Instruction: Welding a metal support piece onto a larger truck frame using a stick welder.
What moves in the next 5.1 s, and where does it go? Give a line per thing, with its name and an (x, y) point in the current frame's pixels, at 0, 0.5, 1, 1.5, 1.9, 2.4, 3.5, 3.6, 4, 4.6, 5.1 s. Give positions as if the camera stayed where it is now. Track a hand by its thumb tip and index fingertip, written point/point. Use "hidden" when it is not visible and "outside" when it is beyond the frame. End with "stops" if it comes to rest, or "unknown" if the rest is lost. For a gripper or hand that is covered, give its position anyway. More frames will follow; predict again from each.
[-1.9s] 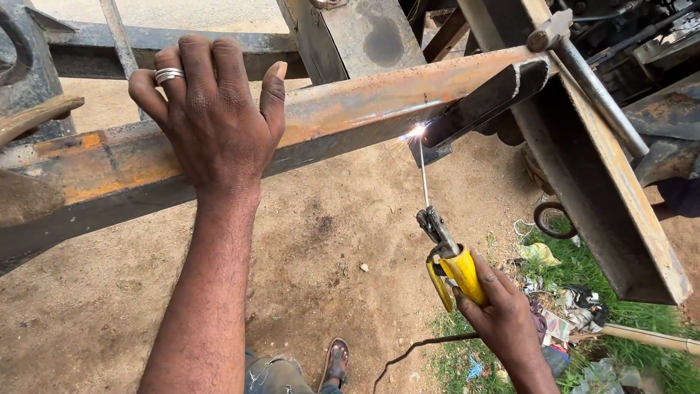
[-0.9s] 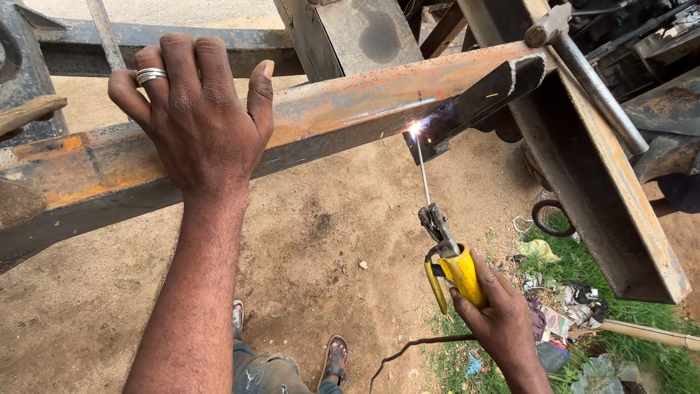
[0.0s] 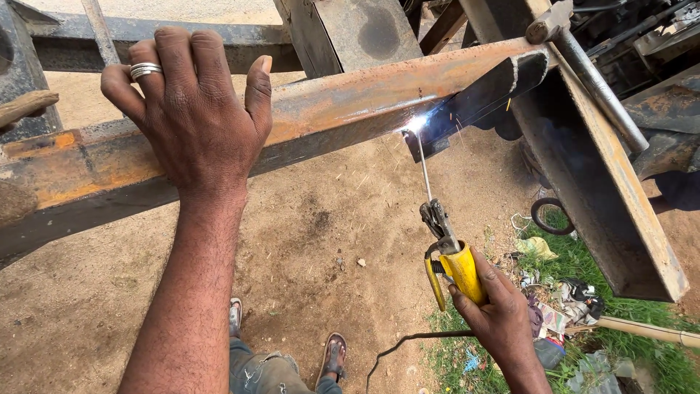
yellow electrode holder with welding rod: (454, 257) (454, 256) (453, 254) (455, 254) (453, 254) (443, 253) (448, 255) (447, 253) (444, 255) stops
left hand: (251, 75)/(207, 55) (250, 76)/(205, 54) (252, 73)/(207, 55) (254, 77)/(209, 56) (250, 80)/(210, 60) (253, 77)/(215, 62) (254, 64)/(225, 71) stops

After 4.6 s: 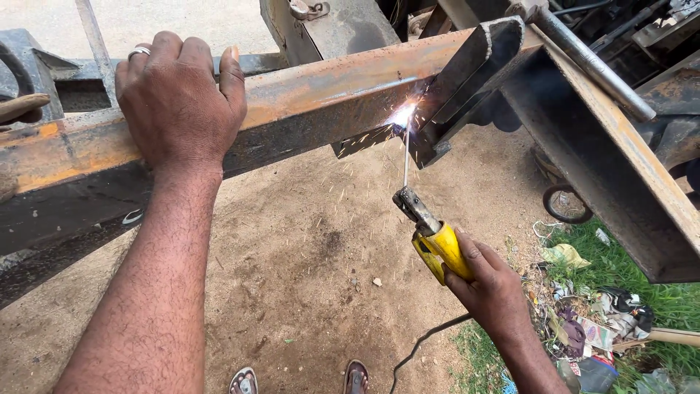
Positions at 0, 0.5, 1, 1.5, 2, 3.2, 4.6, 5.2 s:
left hand: (221, 58)/(195, 66) (221, 58)/(197, 66) (221, 59)/(197, 71) (220, 61)/(196, 82) (220, 63)/(198, 87) (225, 61)/(200, 88) stops

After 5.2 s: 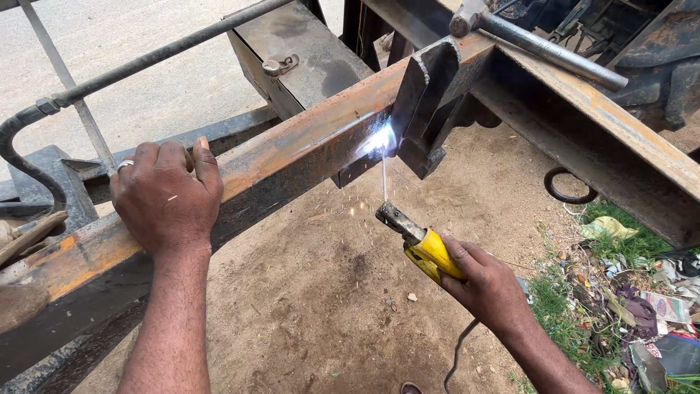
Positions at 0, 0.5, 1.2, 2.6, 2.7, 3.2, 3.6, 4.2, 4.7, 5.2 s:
yellow electrode holder with welding rod: (425, 245) (424, 242) (427, 247) (444, 236) (446, 233) (452, 232) (446, 244) (434, 238) stops
right hand: (441, 281)/(440, 234) (441, 278)/(441, 233) (441, 284)/(446, 241) (442, 272)/(455, 230) (442, 269)/(456, 226) (446, 272)/(464, 231) (454, 273)/(466, 233) (445, 270)/(453, 228) stops

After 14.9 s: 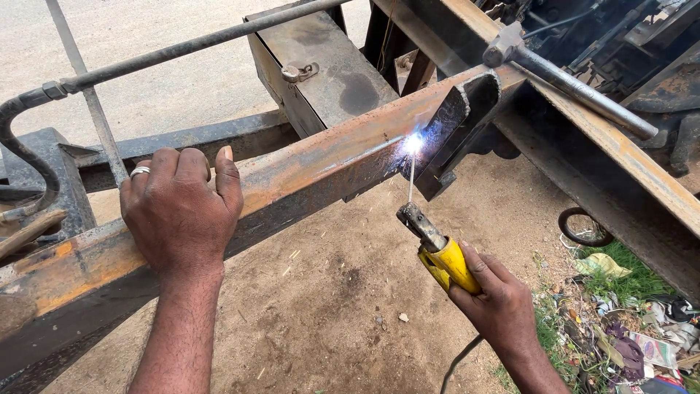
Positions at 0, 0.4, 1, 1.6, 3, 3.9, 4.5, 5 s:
right hand: (451, 289)/(462, 245) (450, 288)/(460, 244) (450, 287)/(461, 243) (449, 287)/(459, 244) (452, 284)/(461, 240) (458, 276)/(466, 234) (452, 282)/(455, 241) (451, 278)/(454, 237)

